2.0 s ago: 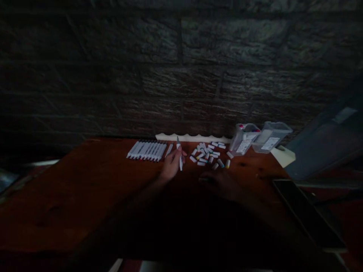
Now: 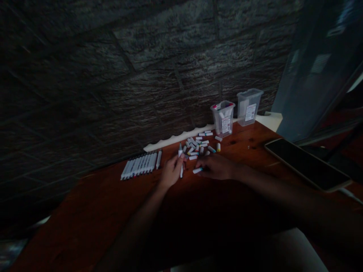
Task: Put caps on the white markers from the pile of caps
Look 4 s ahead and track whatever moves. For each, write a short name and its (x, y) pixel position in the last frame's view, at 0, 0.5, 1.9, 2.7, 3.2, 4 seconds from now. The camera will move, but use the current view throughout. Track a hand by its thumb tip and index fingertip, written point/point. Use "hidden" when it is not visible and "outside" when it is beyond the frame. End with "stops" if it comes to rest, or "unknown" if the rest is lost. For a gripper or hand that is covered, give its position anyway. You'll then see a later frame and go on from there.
white dual-tip marker: (181, 162) (182, 163) (185, 157) (178, 158) (185, 162) (190, 161)
white cap with teal end: (198, 170) (196, 171) hidden (201, 166) (193, 150) (192, 152)
left hand: (184, 156)/(187, 162) (185, 157)/(188, 163) (188, 160)/(188, 163) (175, 152)/(184, 153) (181, 154)/(193, 154) (193, 163)/(196, 155)
right hand: (200, 174)/(196, 172) (200, 172)/(196, 170) (203, 148)/(199, 147) (202, 165)/(199, 166) (196, 156)/(195, 154) (192, 157)/(194, 158)

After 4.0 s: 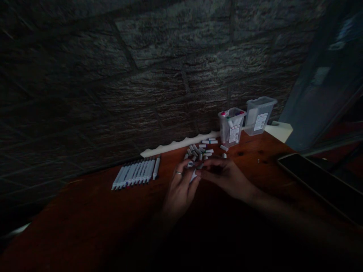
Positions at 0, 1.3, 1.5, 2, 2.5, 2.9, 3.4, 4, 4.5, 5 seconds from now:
white dual-tip marker: (194, 174) (219, 176) (216, 170) (231, 163) (226, 170) (235, 153) (237, 142) (257, 125) (256, 126) (236, 157)
white cap with teal end: (198, 165) (195, 172) (195, 171) (200, 174) (199, 174) (201, 175) (196, 174) (199, 169) stops
white cap with green end: hidden hidden hidden hidden hidden hidden hidden hidden (209, 144) (196, 175)
left hand: (197, 176)/(201, 167) (200, 175)/(197, 169) (199, 174)/(198, 168) (204, 176)/(202, 171) (201, 177)/(201, 172) (206, 179)/(205, 174) (198, 176)/(199, 168) (203, 150)/(204, 151) (209, 147)/(211, 147) (202, 180)/(198, 174)
right hand: (199, 171)/(199, 172) (212, 157)/(202, 155) (211, 164)/(201, 154) (209, 173)/(204, 167) (209, 176)/(202, 170) (215, 160)/(212, 156) (220, 147)/(220, 147) (241, 124)/(239, 139) (239, 125)/(240, 141) (211, 159)/(209, 157)

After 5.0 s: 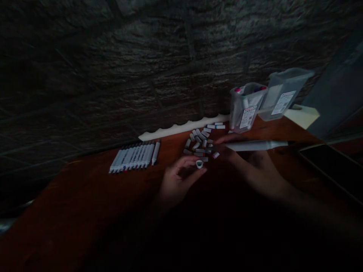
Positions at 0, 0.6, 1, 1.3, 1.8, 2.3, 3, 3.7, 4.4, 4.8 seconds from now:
white dual-tip marker: (254, 146) (244, 162) (238, 165) (252, 135) (246, 134) (233, 157) (234, 154) (235, 150) (238, 160) (267, 126)
white cap with green end: (199, 164) (202, 164) (202, 165) (205, 168) (204, 165) (203, 166) (204, 164) (205, 164) (206, 168) (215, 175)
left hand: (205, 170)/(201, 163) (206, 168)/(207, 163) (205, 169)/(206, 163) (208, 172)/(208, 168) (209, 172)/(208, 163) (208, 171)/(209, 168) (208, 170)/(209, 164) (209, 170)/(210, 167) (209, 173)/(211, 166) (218, 178)/(219, 179)
right hand: (220, 147)/(217, 144) (215, 168)/(210, 162) (215, 170)/(206, 166) (231, 138)/(227, 133) (221, 147)/(219, 148) (217, 165)/(212, 163) unknown

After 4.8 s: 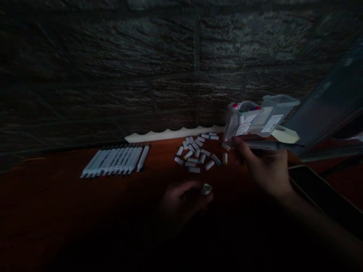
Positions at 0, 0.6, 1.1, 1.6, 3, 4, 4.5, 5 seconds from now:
white dual-tip marker: (263, 145) (250, 162) (242, 169) (246, 151) (256, 152) (283, 125) (289, 121) (271, 147)
white cap with green end: (206, 190) (202, 181) (204, 184) (201, 182) (196, 177) hidden hidden hidden
white cap with dark end: (226, 147) (226, 147) (226, 147) (226, 147) (226, 147) (226, 147) (227, 142) (179, 180)
left hand: (210, 194)/(210, 194) (205, 187)/(207, 184) (207, 191)/(208, 188) (205, 188)/(206, 185) (198, 181)/(200, 174) (203, 153)/(205, 150) (226, 143)/(231, 143) (185, 188)/(179, 180)
right hand: (233, 143)/(230, 147) (222, 170)/(220, 170) (220, 169)/(216, 169) (222, 158)/(220, 158) (226, 157)/(224, 157) (267, 119)/(253, 131) (278, 113)/(261, 125) (244, 146)/(236, 146)

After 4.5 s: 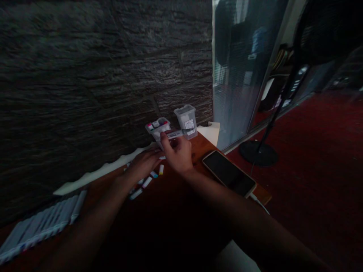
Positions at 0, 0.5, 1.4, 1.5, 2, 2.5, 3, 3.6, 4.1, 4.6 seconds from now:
white dual-tip marker: (176, 134) (150, 165) (157, 153) (164, 148) (174, 138) (178, 138) (143, 181) (133, 204) (152, 168) (145, 184)
white cap with dark end: (162, 157) (106, 218) (114, 213) (118, 206) hidden hidden hidden hidden hidden hidden
white cap with yellow end: (161, 170) (161, 170) (161, 170) (161, 170) (161, 170) (148, 176) (118, 212) (122, 212) (122, 217) (124, 216)
left hand: (159, 159)/(166, 156) (111, 223)/(106, 218) (117, 218)/(116, 207) (119, 209)/(118, 200) (147, 172)/(148, 170) (147, 181)/(148, 177) (121, 218)/(120, 210) (123, 219)/(129, 207) (124, 223)/(133, 214) (124, 221)/(134, 211)
right hand: (161, 135)/(162, 142) (131, 172)/(133, 172) (142, 157)/(146, 159) (149, 148)/(153, 151) (159, 139)/(160, 141) (162, 139)/(163, 140) (124, 191)/(124, 188) (121, 218)/(108, 215) (139, 177)/(138, 172) (128, 196)/(124, 193)

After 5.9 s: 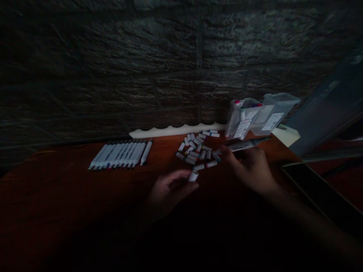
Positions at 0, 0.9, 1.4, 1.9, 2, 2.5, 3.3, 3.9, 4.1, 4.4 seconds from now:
white dual-tip marker: (242, 146) (253, 133) (271, 126) (282, 124) (282, 124) (246, 151) (237, 174) (233, 179) (258, 142) (243, 164)
white cap with grey end: hidden hidden hidden (219, 136) (217, 149) (193, 177) stops
left hand: (196, 185)/(197, 179) (198, 157)/(199, 156) (215, 135)/(220, 135) (215, 142)/(220, 137) (215, 154)/(218, 147) (203, 186)/(203, 177) (202, 184)/(201, 178) (202, 185)/(202, 181) (203, 184)/(200, 182) (202, 184)/(201, 176)
right hand: (223, 151)/(222, 154) (243, 132)/(235, 137) (258, 123)/(247, 131) (264, 121)/(253, 129) (265, 120)/(255, 130) (217, 163)/(218, 154) (209, 180)/(206, 171) (215, 178)/(207, 171) (232, 150)/(230, 146) (220, 165)/(215, 157)

